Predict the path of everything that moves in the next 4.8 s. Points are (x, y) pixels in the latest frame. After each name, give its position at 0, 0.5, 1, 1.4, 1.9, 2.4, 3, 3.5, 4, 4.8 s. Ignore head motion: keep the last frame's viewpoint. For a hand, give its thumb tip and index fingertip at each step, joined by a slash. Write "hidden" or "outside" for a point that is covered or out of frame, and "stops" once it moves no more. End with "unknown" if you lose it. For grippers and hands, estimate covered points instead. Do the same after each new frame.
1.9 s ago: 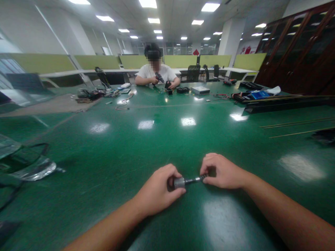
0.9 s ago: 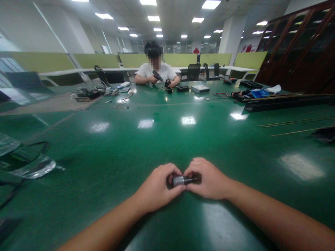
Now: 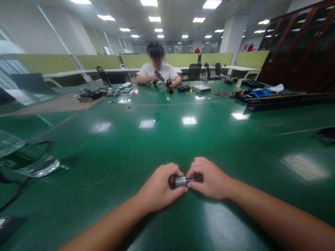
right hand: (188, 185)/(189, 183) (189, 185)/(190, 182) (191, 186)/(190, 183) (192, 186)/(192, 183) (195, 184)/(194, 181) (198, 182)/(196, 180) (205, 179)/(202, 177) (189, 183)/(189, 180) stops

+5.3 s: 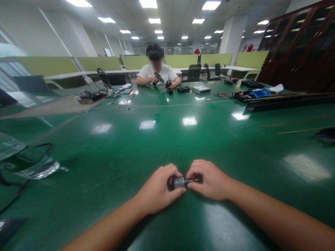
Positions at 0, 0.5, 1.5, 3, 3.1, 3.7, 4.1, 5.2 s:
right hand: (189, 185)/(188, 183) (191, 186)/(189, 184) (193, 185)/(193, 183) (199, 183)/(199, 181) (201, 183)/(201, 180) (187, 186)/(187, 183) (189, 186)/(187, 181) (190, 187)/(189, 184)

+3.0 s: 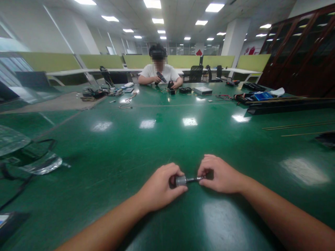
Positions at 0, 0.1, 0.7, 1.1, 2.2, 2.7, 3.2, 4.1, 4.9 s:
right hand: (201, 183)/(201, 180) (203, 182)/(203, 179) (190, 185)/(189, 182) (191, 184)/(189, 180) (192, 185)/(191, 183) (194, 185)/(193, 183) (196, 185)/(195, 183) (201, 183)/(199, 181) (207, 180)/(205, 179)

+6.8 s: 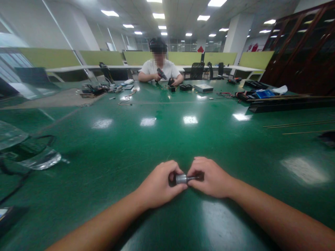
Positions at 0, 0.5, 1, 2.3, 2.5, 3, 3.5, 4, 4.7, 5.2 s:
right hand: (190, 183)/(190, 181) (191, 183)/(192, 181) (194, 183)/(194, 180) (199, 180)/(199, 179) (201, 180)/(199, 178) (203, 179)/(202, 177) (204, 178)/(203, 177) (188, 182)/(188, 180) stops

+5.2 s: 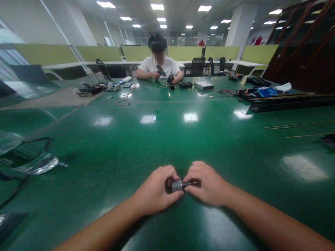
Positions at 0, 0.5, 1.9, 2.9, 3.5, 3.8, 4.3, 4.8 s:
right hand: (185, 189)/(184, 187) (186, 190)/(186, 187) (188, 189)/(190, 188) (193, 188)/(193, 187) (197, 187)/(198, 186) (198, 187)/(199, 186) (200, 188)/(202, 185) (199, 186)/(201, 184)

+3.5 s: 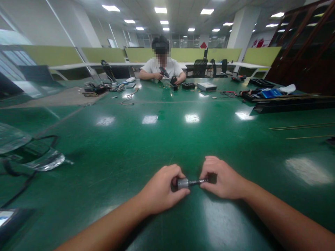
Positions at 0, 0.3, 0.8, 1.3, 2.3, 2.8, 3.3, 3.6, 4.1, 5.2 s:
metal cylinder with shaft and spring: (189, 183) (190, 183) (190, 182) (190, 183) (189, 181) (189, 182) (189, 182) (189, 182) (190, 182) (186, 175)
left hand: (186, 192)/(183, 185) (187, 192)/(183, 185) (187, 191)/(184, 184) (187, 191)/(183, 184) (187, 187)/(185, 182) (186, 188)/(184, 183) (187, 189)/(184, 183) (187, 189)/(184, 183) (187, 189)/(184, 183) (183, 179)/(183, 175)
right hand: (203, 185)/(204, 184) (204, 185)/(205, 184) (207, 186)/(208, 183) (206, 185)/(207, 182) (194, 186)/(192, 183) (193, 187)/(191, 184) (195, 186)/(193, 184) (196, 186)/(194, 184) (197, 186)/(197, 184) (199, 178)/(198, 177)

